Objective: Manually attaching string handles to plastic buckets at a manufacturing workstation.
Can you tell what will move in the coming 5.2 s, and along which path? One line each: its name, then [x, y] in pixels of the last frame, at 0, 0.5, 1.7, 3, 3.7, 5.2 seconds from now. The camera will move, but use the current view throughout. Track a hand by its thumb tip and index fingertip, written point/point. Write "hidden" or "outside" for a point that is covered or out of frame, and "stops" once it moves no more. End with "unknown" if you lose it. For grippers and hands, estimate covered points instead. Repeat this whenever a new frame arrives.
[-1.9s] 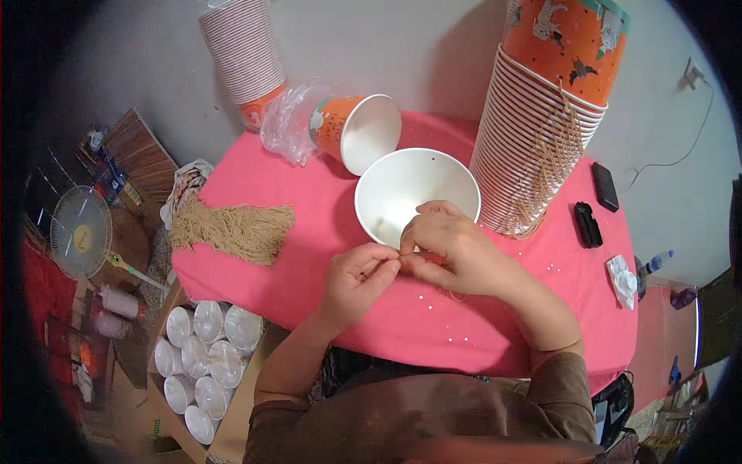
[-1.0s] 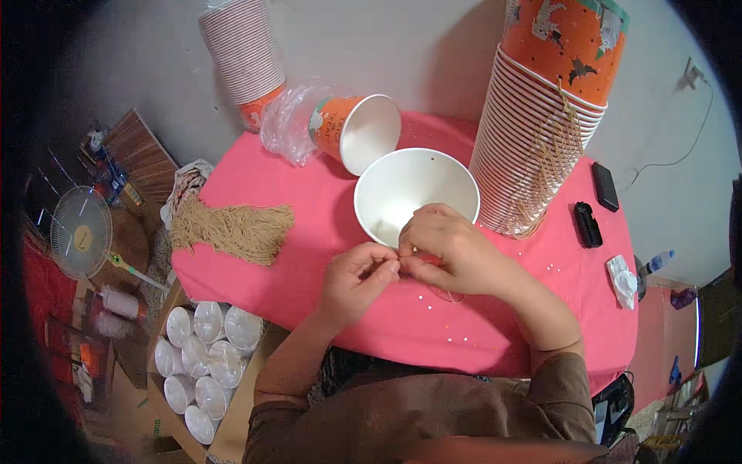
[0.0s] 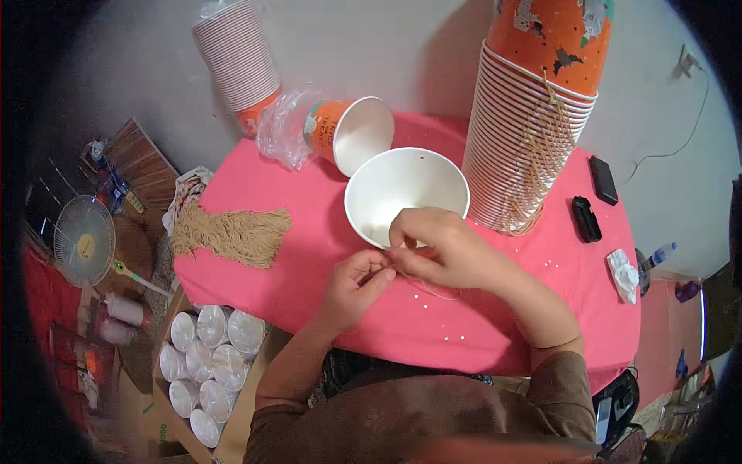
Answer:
tan twine string: [420, 287] [413, 279] [413, 257] [410, 250] [446, 212] [406, 212]
left hand: [390, 273]/[393, 267] [383, 265]/[386, 265] [384, 263]/[389, 259] [397, 253]/[396, 248] [388, 251]/[387, 245] [398, 264]/[406, 252]
right hand: [402, 252]/[405, 246] [411, 264]/[410, 251] [420, 256]/[422, 250] [420, 256]/[421, 244] [494, 195]/[497, 177] [463, 232]/[454, 231]

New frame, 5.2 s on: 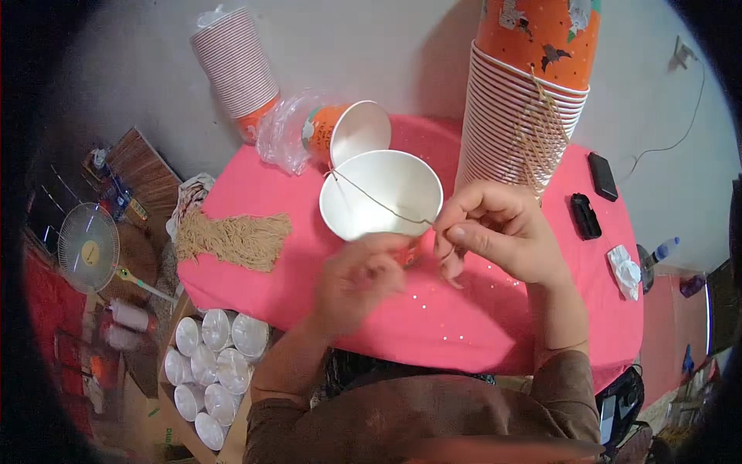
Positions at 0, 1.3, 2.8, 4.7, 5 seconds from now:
orange Halloween bucket with white interior: [383, 203] [384, 199] [401, 192] [400, 199] [387, 193]
tan twine string: [394, 212] [371, 219] [396, 191] [398, 196] [386, 197]
left hand: [392, 264]/[400, 252] [397, 263]/[397, 245] [375, 268]/[381, 258] [375, 272]/[379, 261] [371, 255]/[374, 242]
right hand: [451, 231]/[443, 229] [441, 225]/[439, 215] [419, 252]/[421, 242] [420, 261]/[418, 252] [414, 253]/[414, 245]

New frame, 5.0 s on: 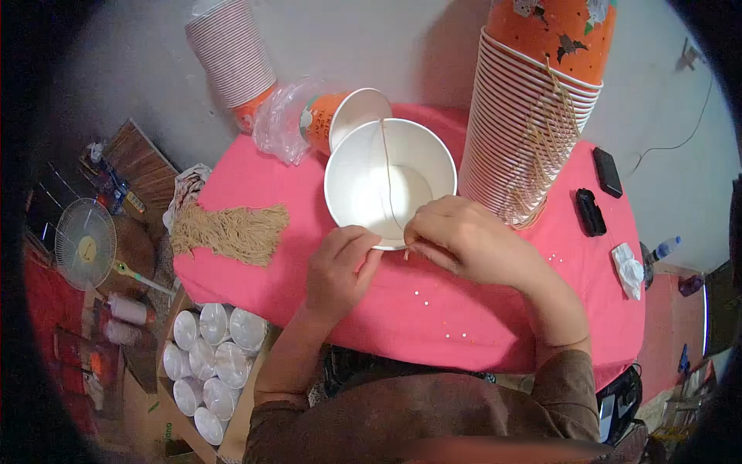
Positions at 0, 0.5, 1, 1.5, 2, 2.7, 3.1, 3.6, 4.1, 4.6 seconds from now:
orange Halloween bucket with white interior: [391, 186] [381, 177] [381, 178] [381, 178] [381, 178] [381, 178] [383, 175] [384, 167] [410, 179] [425, 190]
tan twine string: [390, 189] [387, 183] [389, 192] [390, 192] [391, 193] [392, 193] [389, 186] [390, 172] [419, 210] [445, 181]
left hand: [372, 250]/[376, 236] [372, 233]/[371, 205] [378, 245]/[401, 258] [388, 253]/[398, 267] [389, 260]/[396, 260] [394, 270]/[388, 265] [384, 239]/[384, 220] [383, 223]/[380, 190] [376, 253]/[382, 240] [377, 273]/[388, 256]
right hand: [419, 250]/[419, 241] [417, 238]/[424, 230] [406, 259]/[410, 250] [408, 251]/[410, 243] [411, 260]/[408, 250] [403, 267]/[416, 258] [415, 248]/[420, 240] [421, 240]/[420, 235] [427, 250]/[433, 242] [417, 262]/[427, 254]

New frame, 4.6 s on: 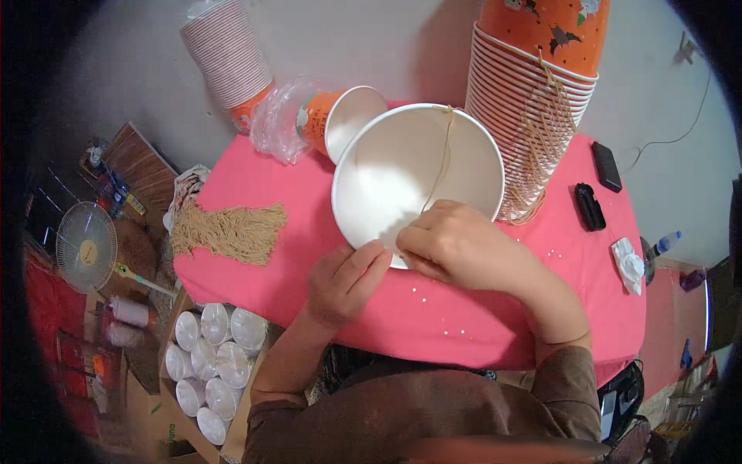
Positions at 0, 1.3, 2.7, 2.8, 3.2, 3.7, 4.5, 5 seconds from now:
orange Halloween bucket with white interior: [419, 186] [428, 189] [416, 175] [412, 175] [382, 172] [376, 187] [382, 197] [396, 205]
tan twine string: [439, 176] [441, 187] [412, 203] [383, 204] [355, 171] [340, 178] [381, 180] [390, 197]
left hand: [374, 270]/[384, 253] [398, 253]/[397, 242] [360, 166]/[366, 172] [361, 167]/[367, 171] [333, 160]/[339, 149] [321, 156]/[328, 142] [368, 183]/[377, 182] [378, 200]/[388, 195]
right hand: [413, 258]/[422, 250] [420, 246]/[413, 241] [437, 201]/[429, 196] [430, 197]/[417, 194] [375, 176]/[366, 164] [348, 186]/[345, 182] [382, 157]/[378, 159] [373, 168]/[366, 158]

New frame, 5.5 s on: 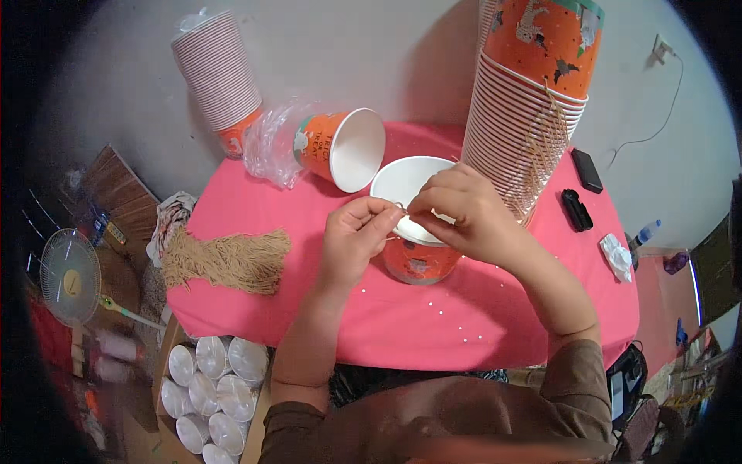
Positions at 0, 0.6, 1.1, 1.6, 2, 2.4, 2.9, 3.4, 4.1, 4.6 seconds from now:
tan twine string: [405, 211] [409, 218] [412, 220] [414, 227] [415, 231] [411, 232] [424, 195] [436, 193] [421, 231] [421, 233]
left hand: [391, 211]/[401, 211] [396, 220]/[402, 216] [403, 225]/[407, 218] [402, 226]/[404, 214] [405, 230]/[407, 218] [397, 224]/[397, 218] [397, 235]/[401, 226] [394, 224]/[399, 224] [403, 232]/[408, 228] [399, 223]/[399, 222]
right hand: [421, 221]/[419, 210] [421, 218]/[421, 210] [420, 223]/[420, 217] [415, 220]/[419, 231] [415, 227]/[422, 238] [402, 247]/[409, 223] [416, 246]/[411, 236] [410, 243]/[419, 230] [431, 239]/[437, 229] [438, 241]/[442, 237]

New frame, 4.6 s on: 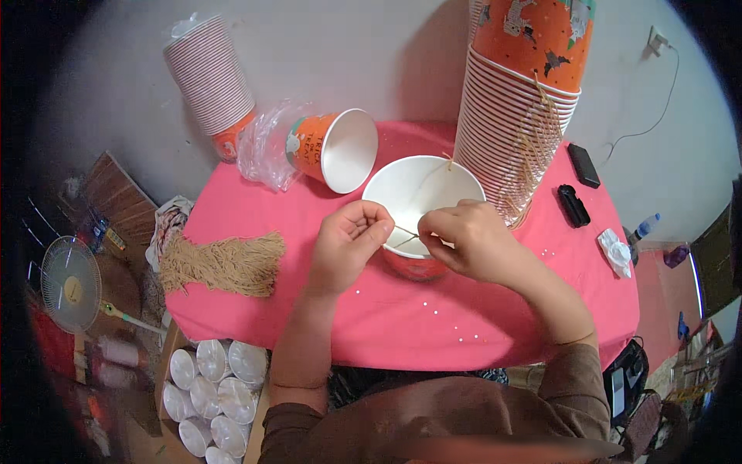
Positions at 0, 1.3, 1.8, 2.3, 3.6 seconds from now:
orange Halloween bucket with white interior: [422, 216] [425, 216] [428, 214] [435, 215] [416, 199]
tan twine string: [412, 233] [430, 216] [463, 180] [468, 188] [399, 197]
left hand: [389, 223]/[390, 222] [401, 236]/[398, 234] [392, 236]/[389, 233] [411, 256]/[411, 249] [333, 186]/[338, 179]
right hand: [430, 240]/[433, 236] [453, 214]/[456, 208] [491, 164]/[490, 160] [492, 172]/[493, 172] [472, 250]/[455, 203]

